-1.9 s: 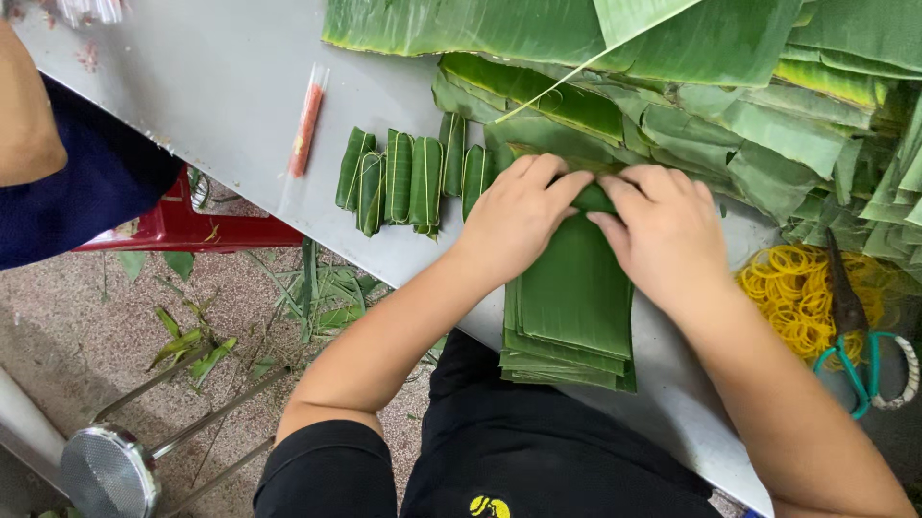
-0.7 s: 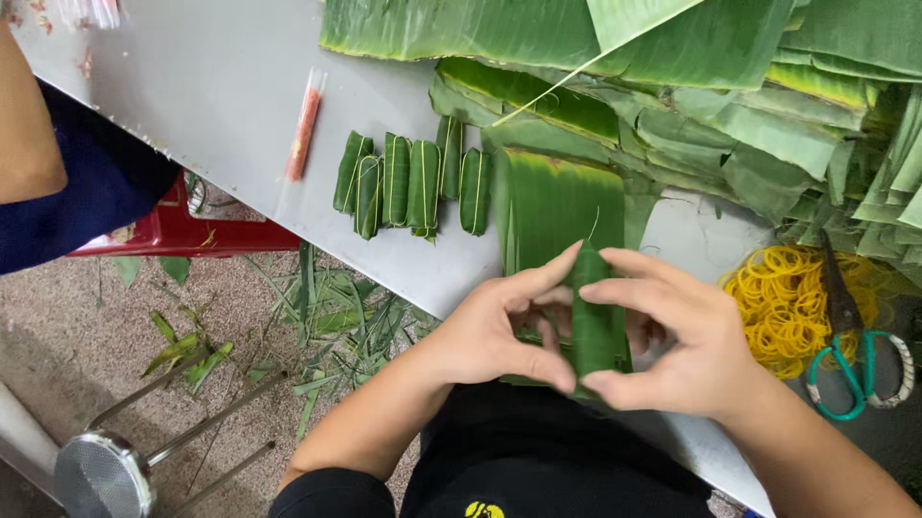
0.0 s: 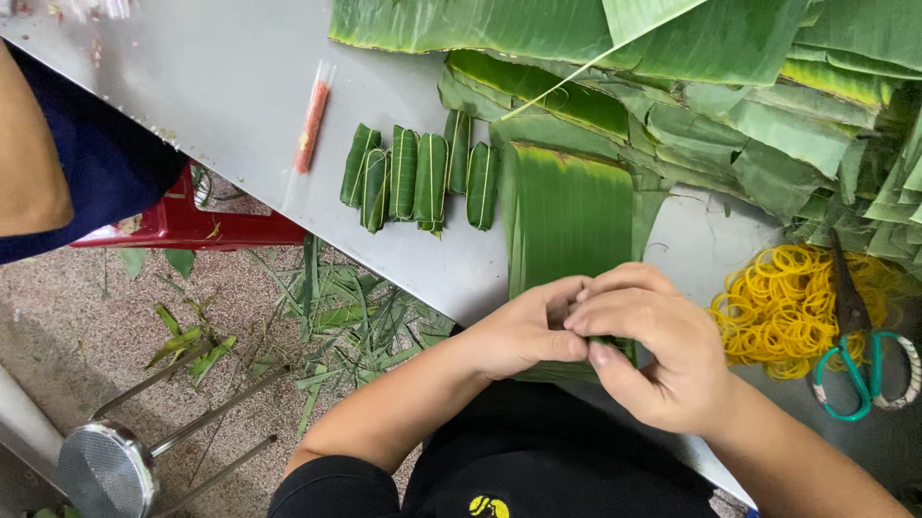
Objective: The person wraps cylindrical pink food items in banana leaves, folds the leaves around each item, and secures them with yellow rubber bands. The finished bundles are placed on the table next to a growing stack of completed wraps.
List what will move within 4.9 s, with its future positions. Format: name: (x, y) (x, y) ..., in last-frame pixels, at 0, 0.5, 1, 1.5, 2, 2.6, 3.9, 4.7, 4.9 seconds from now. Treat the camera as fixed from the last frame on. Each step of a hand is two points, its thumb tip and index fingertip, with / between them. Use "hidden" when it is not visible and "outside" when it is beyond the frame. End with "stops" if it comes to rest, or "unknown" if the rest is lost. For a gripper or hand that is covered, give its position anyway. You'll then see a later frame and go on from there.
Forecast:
rolled banana leaf bundle: (598, 334) (604, 327) (622, 365) (616, 333) (623, 350) (574, 306) (565, 313) (522, 286) (455, 175)
yellow rubber band: hidden hidden hidden hidden hidden (587, 295) (559, 315) (529, 286) (519, 268)
left hand: (578, 347)/(610, 313) (579, 383)/(596, 265) (598, 416)/(631, 299) (598, 382)/(611, 276) (605, 416)/(622, 291) (572, 359)/(571, 243) (582, 373)/(561, 257) (518, 345)/(525, 223) (455, 247)/(464, 158)
right hand: (590, 344)/(586, 323) (635, 299)/(617, 265) (642, 315)/(619, 298) (780, 297)/(796, 285) (804, 300)/(804, 295) (620, 350)/(605, 349) (605, 335)/(578, 279) (618, 236)/(592, 232) (655, 88)/(612, 81)

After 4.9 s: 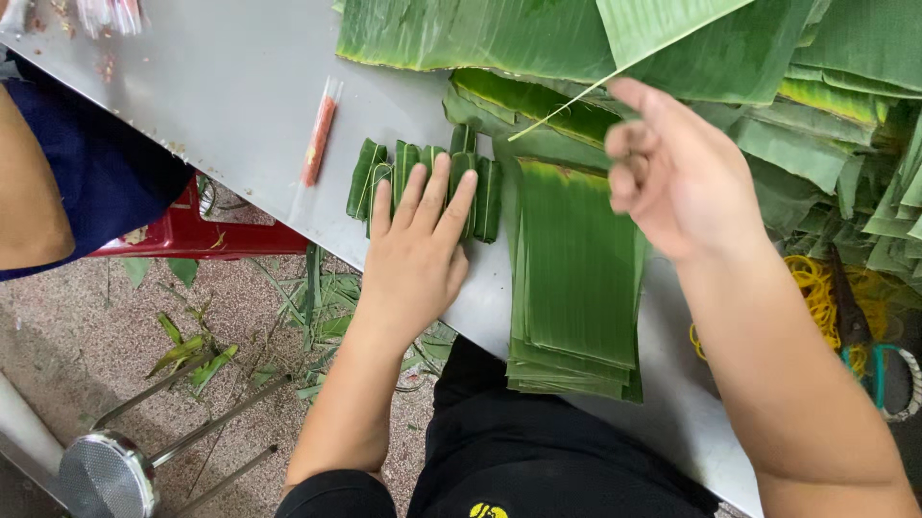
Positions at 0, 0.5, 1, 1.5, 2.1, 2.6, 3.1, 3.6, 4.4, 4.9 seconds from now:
torn banana leaf piece: (655, 26) (477, 124) (179, 157) (143, 344) (356, 267) (547, 244) (463, 232) (568, 272) (611, 315) (561, 344)
large banana leaf with rib: hidden (682, 57) (818, 20) (886, 51) (865, 57) stops
cut banana leaf wrapper: (579, 262) (579, 262) (579, 262) (579, 262) (580, 249) (628, 204) (594, 265) (581, 236) stops
yellow rubber band: (525, 276) (499, 230) (475, 187) stops
left hand: (462, 255)/(471, 168) (479, 140)/(507, 123) (187, 169)/(200, 134) (53, 351)/(117, 338) (346, 285)/(372, 277) (541, 294)/(554, 273) (454, 277)/(457, 239) (552, 276)/(566, 265) (591, 352)/(604, 340) (569, 275)/(586, 282)
right hand: (660, 102)/(617, 94) (554, 242)/(543, 247) outside/(833, 38) outside/(747, 11) (575, 345)/(574, 293) (622, 344)/(618, 306) (614, 284)/(658, 223) (628, 278)/(616, 286) (659, 298)/(613, 271) (600, 389)/(561, 357)

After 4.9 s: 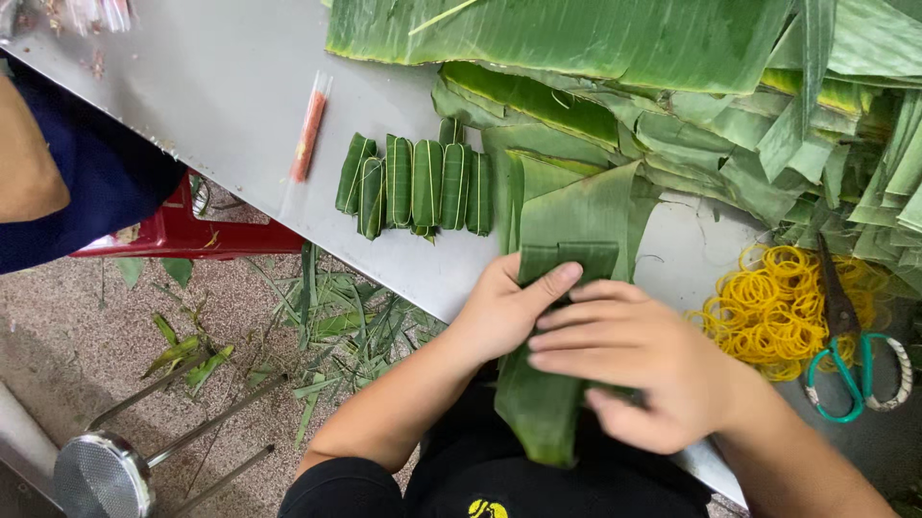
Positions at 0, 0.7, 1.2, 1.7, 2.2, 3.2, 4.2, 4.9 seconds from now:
pink food stick in plastic: (308, 134) (308, 134) (320, 118) (574, 299) (582, 300) hidden hidden hidden
torn banana leaf piece: (555, 338) (590, 281) (582, 266) (586, 261) (583, 265) (571, 248) (562, 286) (572, 288)
left hand: (562, 269)/(579, 276) (482, 267)/(468, 231) (341, 146)/(320, 126) (520, 290)/(540, 306) (559, 330)/(555, 306) (564, 289)/(563, 270) (552, 371)/(565, 344) (553, 291)/(566, 267)
right hand: (593, 382)/(554, 351) (644, 311)/(635, 292) (560, 349)/(555, 298) (632, 305)/(609, 316) (601, 324)/(606, 304) (589, 297)/(582, 273) (589, 313)/(577, 277) (586, 323)/(581, 292)

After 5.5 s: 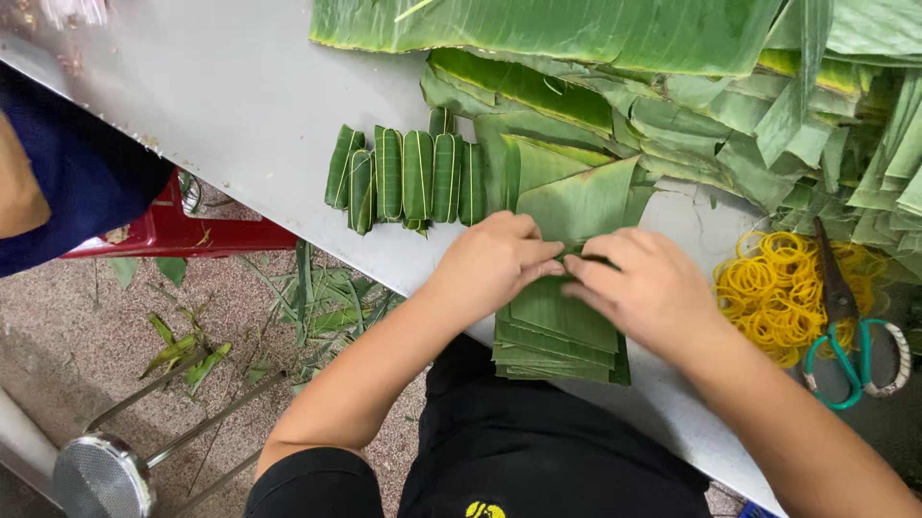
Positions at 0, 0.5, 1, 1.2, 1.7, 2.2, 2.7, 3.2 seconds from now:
cut banana leaf wrapper: (573, 216) (568, 208) (568, 251) (574, 310) (570, 299) (566, 335) (579, 352) (601, 345)
left hand: (559, 275)/(559, 253) (555, 251)/(554, 210) (568, 278)/(567, 227) (581, 337)/(591, 285) (573, 342)/(574, 246) (565, 362)/(574, 289) (562, 339)/(592, 332) (562, 365)/(611, 306)
right hand: (574, 287)/(574, 260) (581, 253)/(574, 228) (593, 273)/(597, 192) (608, 298)/(572, 245) (569, 355)/(571, 298) (563, 368)/(560, 307) (558, 358)/(564, 322) (622, 329)/(602, 306)

